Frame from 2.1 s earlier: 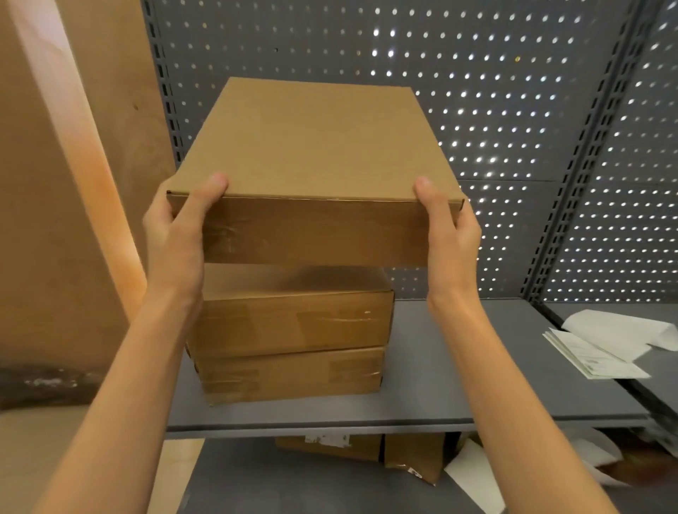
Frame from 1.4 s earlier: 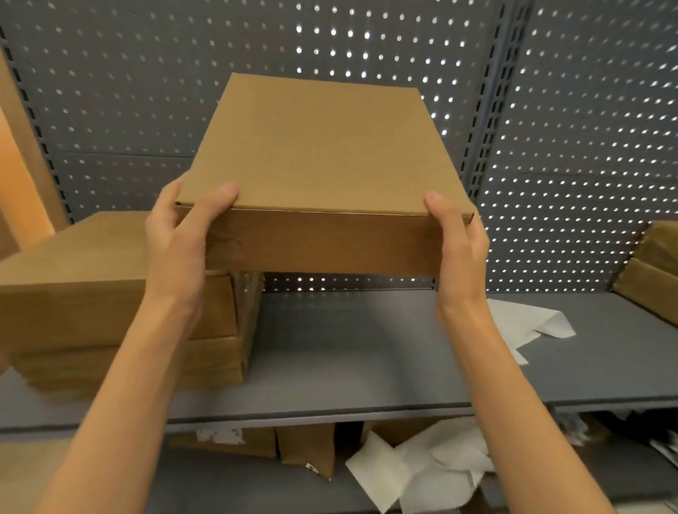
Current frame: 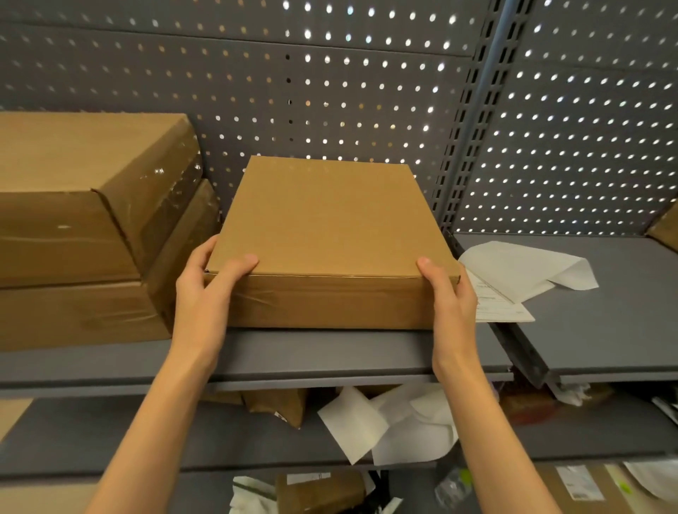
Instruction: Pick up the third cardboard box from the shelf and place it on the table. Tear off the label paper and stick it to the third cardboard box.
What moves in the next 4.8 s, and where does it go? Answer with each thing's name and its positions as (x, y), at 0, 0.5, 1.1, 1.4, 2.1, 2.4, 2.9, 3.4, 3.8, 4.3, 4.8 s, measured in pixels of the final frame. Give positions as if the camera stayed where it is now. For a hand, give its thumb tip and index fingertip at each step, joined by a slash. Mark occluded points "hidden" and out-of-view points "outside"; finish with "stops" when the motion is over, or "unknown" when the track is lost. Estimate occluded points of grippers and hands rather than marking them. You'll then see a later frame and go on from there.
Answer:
flat brown cardboard box: (332, 240) (333, 252) (324, 255) stops
folded strip of label paper: (514, 278) (514, 278) (514, 278) (514, 278) (514, 278) (519, 278) (539, 279) (540, 286) (539, 280) stops
white printed shipping label: hidden hidden hidden hidden hidden hidden (570, 228) (573, 217) (565, 214) stops
left hand: (250, 254)/(231, 225) (253, 258)/(236, 239) (346, 227)/(331, 192) (444, 239)/(434, 213) (526, 248)/(507, 229) (513, 270)/(495, 247) (532, 231)/(507, 192) (550, 195)/(545, 170) (543, 187)/(540, 185) (542, 184)/(534, 177) (540, 181)/(542, 180)
right hand: (421, 259)/(428, 243) (421, 263)/(424, 249) (483, 252)/(486, 235) (515, 269)/(520, 250) (496, 280)/(501, 257) (515, 272)/(507, 261) (592, 208)/(583, 209) (593, 209)/(604, 167) (576, 213)/(574, 191) (573, 211)/(578, 191) (570, 214)/(569, 196)

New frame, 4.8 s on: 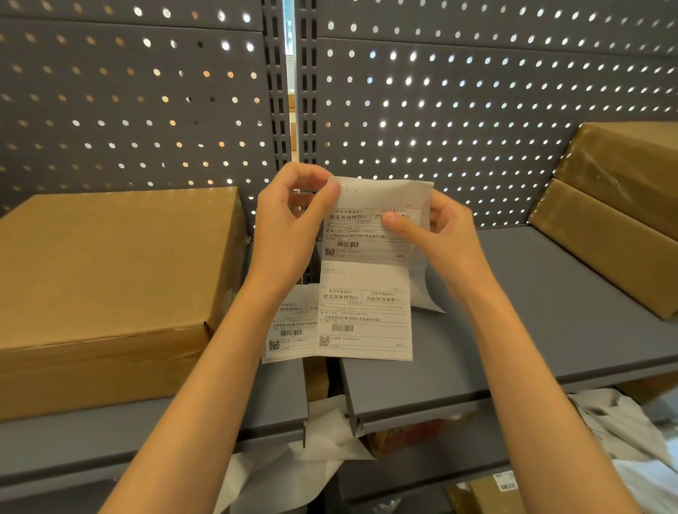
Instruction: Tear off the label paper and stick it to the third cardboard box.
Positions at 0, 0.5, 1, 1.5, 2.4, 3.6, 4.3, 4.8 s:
folded strip of label paper: (366, 298) (361, 300) (359, 303) (360, 301) (364, 292) (370, 275) (359, 264) (358, 259)
white printed shipping label: (374, 221) (371, 228) (372, 237) (377, 236) (375, 234) (354, 196) (308, 174) (282, 176)
left hand: (337, 181)/(336, 180) (336, 190)/(338, 192) (349, 201)/(351, 202) (352, 200)/(353, 201) (342, 195)/(346, 198) (297, 153)/(300, 153) (243, 130)/(246, 133) (222, 132)/(225, 134)
right hand: (386, 217)/(386, 196) (408, 156)/(390, 160) (357, 194)/(356, 223) (366, 195)/(366, 222) (381, 199)/(376, 222) (400, 226)/(396, 239) (413, 227)/(408, 236) (417, 216)/(409, 224)

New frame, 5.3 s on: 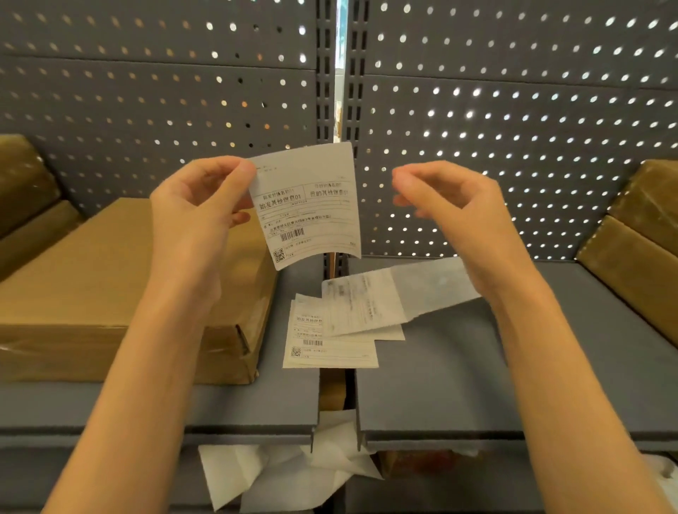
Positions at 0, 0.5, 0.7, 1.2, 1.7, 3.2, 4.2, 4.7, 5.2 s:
white printed shipping label: (307, 203) (204, 207) (157, 198) (128, 215) (140, 243) (158, 247) (137, 249) stops
left hand: (249, 160)/(255, 162) (153, 180)/(147, 169) (108, 173)/(99, 156) (99, 199)/(105, 179) (109, 228)/(114, 211) (133, 241)/(130, 233) (142, 237)/(166, 212) (115, 237)/(136, 220) (121, 254)/(145, 222)
right hand: (394, 176)/(389, 174) (261, 189)/(267, 190) (223, 174)/(227, 178) (183, 196)/(194, 192) (191, 225)/(190, 226) (217, 233)/(228, 237) (120, 228)/(149, 222) (178, 227)/(203, 220) (106, 248)/(137, 233)

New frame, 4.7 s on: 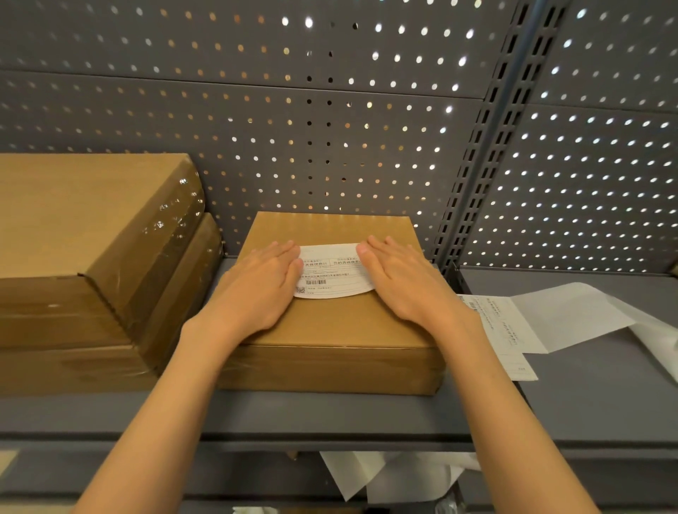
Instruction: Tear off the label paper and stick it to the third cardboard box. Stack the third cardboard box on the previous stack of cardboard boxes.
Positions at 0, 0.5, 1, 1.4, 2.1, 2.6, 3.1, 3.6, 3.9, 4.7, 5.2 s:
flat brown cardboard box: (329, 297) (329, 297) (329, 297) (329, 297) (329, 297) (329, 297) (329, 297) (327, 300) (333, 277) (556, 304) outside
white printed shipping label: (332, 270) (332, 270) (332, 270) (332, 270) (332, 270) (332, 270) (332, 270) (335, 273) (341, 254) (612, 292) outside
left hand: (301, 257)/(301, 238) (323, 276)/(328, 243) (294, 279)/(294, 249) (325, 293)/(325, 260) (291, 299)/(290, 258) (291, 317)/(307, 270) (255, 295)/(233, 255) (255, 309)/(257, 283) (244, 298)/(245, 259) (436, 306)/(455, 270) outside
right hand: (360, 249)/(360, 238) (321, 273)/(318, 253) (371, 272)/(368, 256) (324, 291)/(320, 265) (381, 298)/(376, 271) (377, 306)/(366, 274) (406, 294)/(436, 258) (403, 313)/(424, 289) (416, 314)/(439, 274) outside unknown

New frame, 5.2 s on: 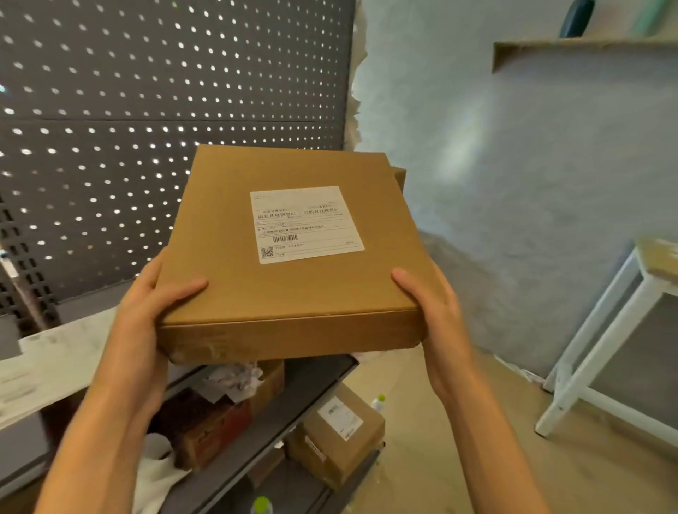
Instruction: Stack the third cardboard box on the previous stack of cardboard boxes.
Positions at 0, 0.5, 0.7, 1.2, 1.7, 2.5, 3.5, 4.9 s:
flat brown cardboard box: (296, 249) (396, 198) (402, 177) (400, 129) (408, 95) (382, 128) (382, 135) (420, 144)
white printed shipping label: (305, 224) (405, 180) (411, 160) (407, 112) (410, 78) (381, 109) (380, 116) (416, 123)
left hand: (198, 276)/(200, 239) (328, 214)/(325, 188) (342, 193)/(338, 172) (351, 143)/(362, 130) (379, 99)/(375, 86) (353, 126)/(356, 121) (352, 120)/(307, 107) (359, 226)/(339, 214)
right hand: (397, 274)/(405, 242) (472, 217)/(462, 201) (469, 191)/(459, 182) (447, 136)/(431, 134) (432, 97)/(411, 99) (397, 122)/(387, 126) (398, 121)/(388, 127) (394, 195)/(385, 177)

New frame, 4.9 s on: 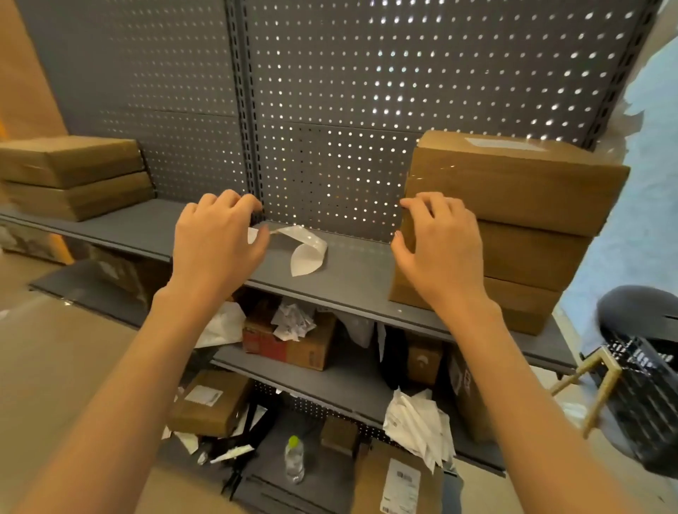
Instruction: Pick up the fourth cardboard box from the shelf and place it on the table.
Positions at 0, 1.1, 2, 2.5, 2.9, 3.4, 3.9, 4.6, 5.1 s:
flat brown cardboard box: (69, 160) (69, 160) (69, 160) (69, 160) (71, 163) (72, 163) (67, 143) (118, 156) (148, 191)
left hand: (262, 221)/(250, 203) outside outside outside outside/(7, 146) outside/(13, 150) outside/(9, 136) (34, 140)/(60, 148) (58, 168)/(92, 179)
right hand: (401, 233)/(406, 207) outside outside/(3, 136) (6, 136)/(36, 128) (31, 141)/(78, 156) (34, 145)/(71, 156) (25, 132)/(44, 140) (83, 148)/(98, 155) (126, 185)/(164, 196)

